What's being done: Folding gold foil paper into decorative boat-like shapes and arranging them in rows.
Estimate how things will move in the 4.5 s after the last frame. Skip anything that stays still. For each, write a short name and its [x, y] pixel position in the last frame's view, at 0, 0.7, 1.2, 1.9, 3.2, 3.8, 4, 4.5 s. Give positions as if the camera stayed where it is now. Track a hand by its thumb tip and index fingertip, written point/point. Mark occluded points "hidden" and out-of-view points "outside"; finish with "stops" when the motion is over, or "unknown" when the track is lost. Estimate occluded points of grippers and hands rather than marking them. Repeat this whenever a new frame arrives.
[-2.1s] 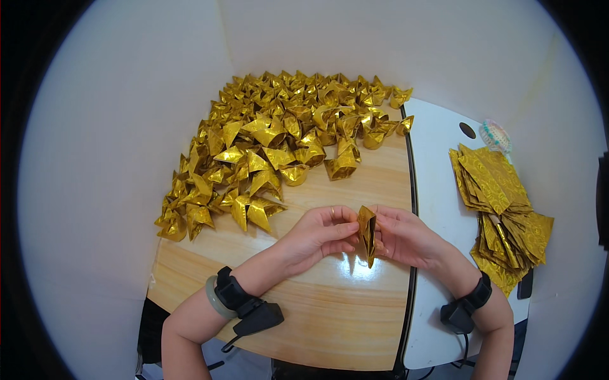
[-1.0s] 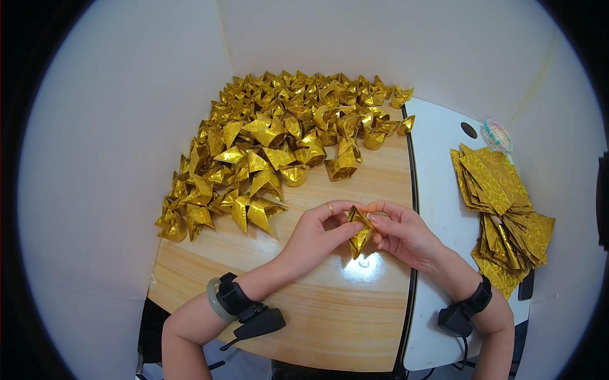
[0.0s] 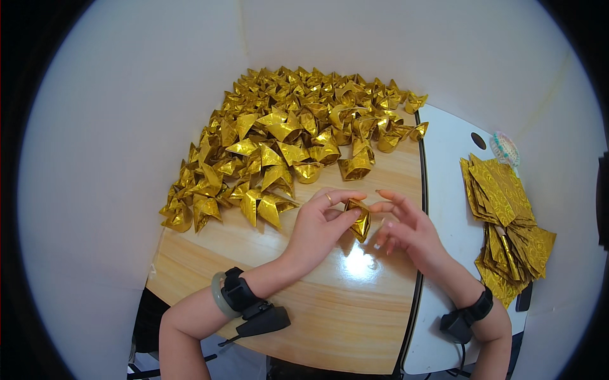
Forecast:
gold foil paper boat: [359, 219] [370, 223] [373, 231] [377, 231] hidden hidden hidden hidden
gold foil sheet with tan backing: hidden hidden hidden hidden [502, 182] [378, 227] [368, 232] [359, 259]
left hand: [357, 216]/[363, 197] [361, 237]/[372, 214] [360, 242]/[364, 234] [362, 243]/[362, 232] [351, 223]/[349, 221] [356, 214]/[349, 177] [348, 219]/[345, 182] [349, 235]/[364, 200]
right hand: [383, 228]/[377, 196] [399, 236]/[391, 222] [398, 238]/[392, 230] [402, 234]/[397, 228] [485, 187]/[493, 188] [420, 193]/[397, 194] [420, 207]/[409, 192] [408, 248]/[389, 231]

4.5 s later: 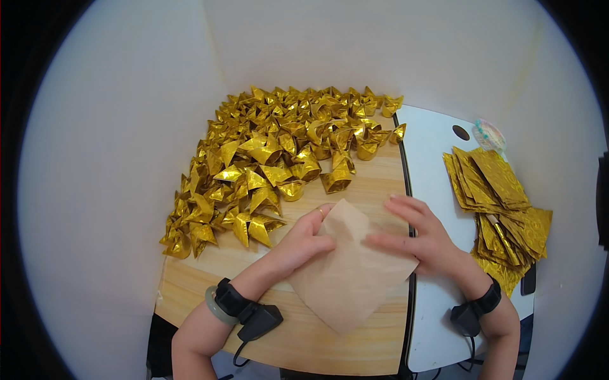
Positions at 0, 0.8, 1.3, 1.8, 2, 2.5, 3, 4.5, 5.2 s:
gold foil sheet with tan backing: [350, 266] [361, 214] [361, 222] [358, 229] [356, 231] [355, 236] [355, 235] [364, 255] [361, 257]
left hand: [337, 245]/[349, 209] [324, 223]/[321, 181] [323, 222]/[330, 186] [349, 260]/[352, 247] [348, 260]/[348, 252] [350, 260]/[344, 251] [348, 257]/[357, 251] [332, 257]/[356, 260] [344, 272]/[357, 258]
right hand: [399, 250]/[374, 236] [397, 233]/[402, 184] [398, 225]/[398, 190] [383, 254]/[378, 237] [384, 263]/[376, 246] [384, 249]/[383, 227] [394, 259]/[392, 250] [416, 262]/[392, 250] [386, 248]/[397, 241]

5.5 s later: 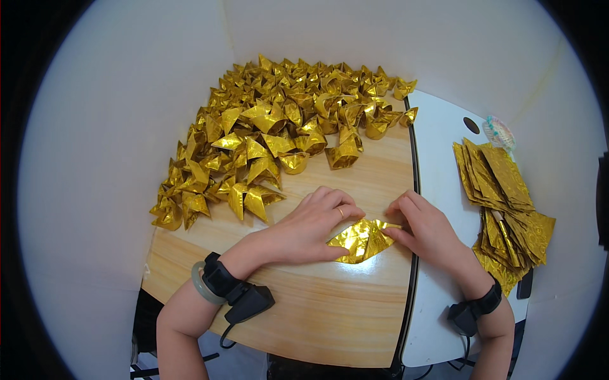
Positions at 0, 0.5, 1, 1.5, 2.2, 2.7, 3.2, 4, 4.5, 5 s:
gold foil sheet with tan backing: [362, 240] [366, 243] [363, 244] [363, 244] [365, 245] [368, 234] [360, 224] [362, 223] stops
left hand: [344, 252]/[362, 217] [339, 254]/[370, 260] [342, 250]/[361, 222] [343, 249]/[357, 214] [342, 248]/[356, 229] [348, 249]/[353, 240] [344, 237]/[359, 197] [353, 238]/[360, 193] [351, 245]/[348, 226] [354, 242]/[349, 238]
right hand: [389, 233]/[396, 217] [391, 248]/[389, 226] [394, 249]/[400, 229] [393, 252]/[393, 229] [391, 253]/[385, 232] [401, 241]/[393, 232] [365, 279]/[374, 212] [372, 274]/[388, 205] [378, 246]/[382, 222] [390, 234]/[391, 222]

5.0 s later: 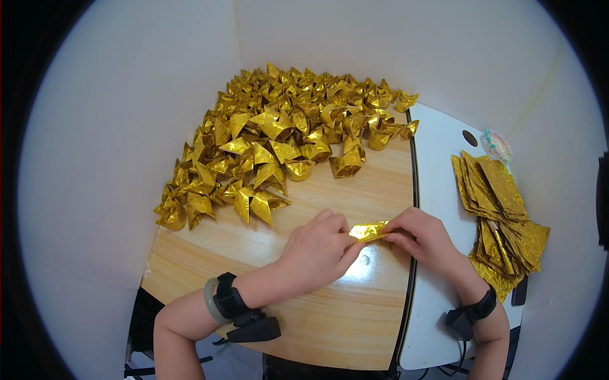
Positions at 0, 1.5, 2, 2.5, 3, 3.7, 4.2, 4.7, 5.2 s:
gold foil sheet with tan backing: [367, 232] [366, 243] [370, 240] [357, 246] [361, 247] [371, 242] [364, 244] [361, 238] [357, 241]
left hand: [356, 249]/[351, 245] [345, 252]/[365, 242] [355, 255]/[364, 243] [353, 240]/[355, 233] [354, 253]/[363, 242] [337, 236]/[365, 233] [354, 251]/[363, 232] [357, 239]/[363, 220] [348, 230]/[347, 226]
right hand: [389, 242]/[391, 231] [383, 237]/[391, 227] [383, 232]/[390, 222] [372, 238]/[379, 233] [369, 243]/[380, 231] [397, 263]/[392, 238] [385, 257]/[378, 242] [371, 244]/[376, 229] [371, 255]/[375, 233]

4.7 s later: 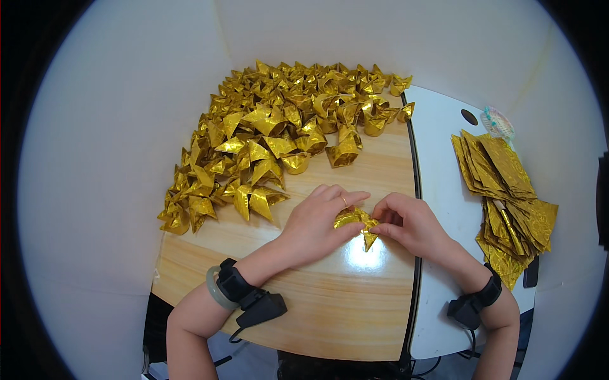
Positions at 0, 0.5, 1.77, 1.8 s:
gold foil sheet with tan backing: [364, 226] [360, 229] [350, 226] [350, 226]
left hand: [360, 227]/[365, 207] [350, 219]/[349, 215] [344, 216]/[343, 212] [344, 215]/[343, 212]
right hand: [375, 231]/[379, 216] [375, 243]/[378, 220] [368, 256]/[368, 217] [368, 254]/[368, 217]

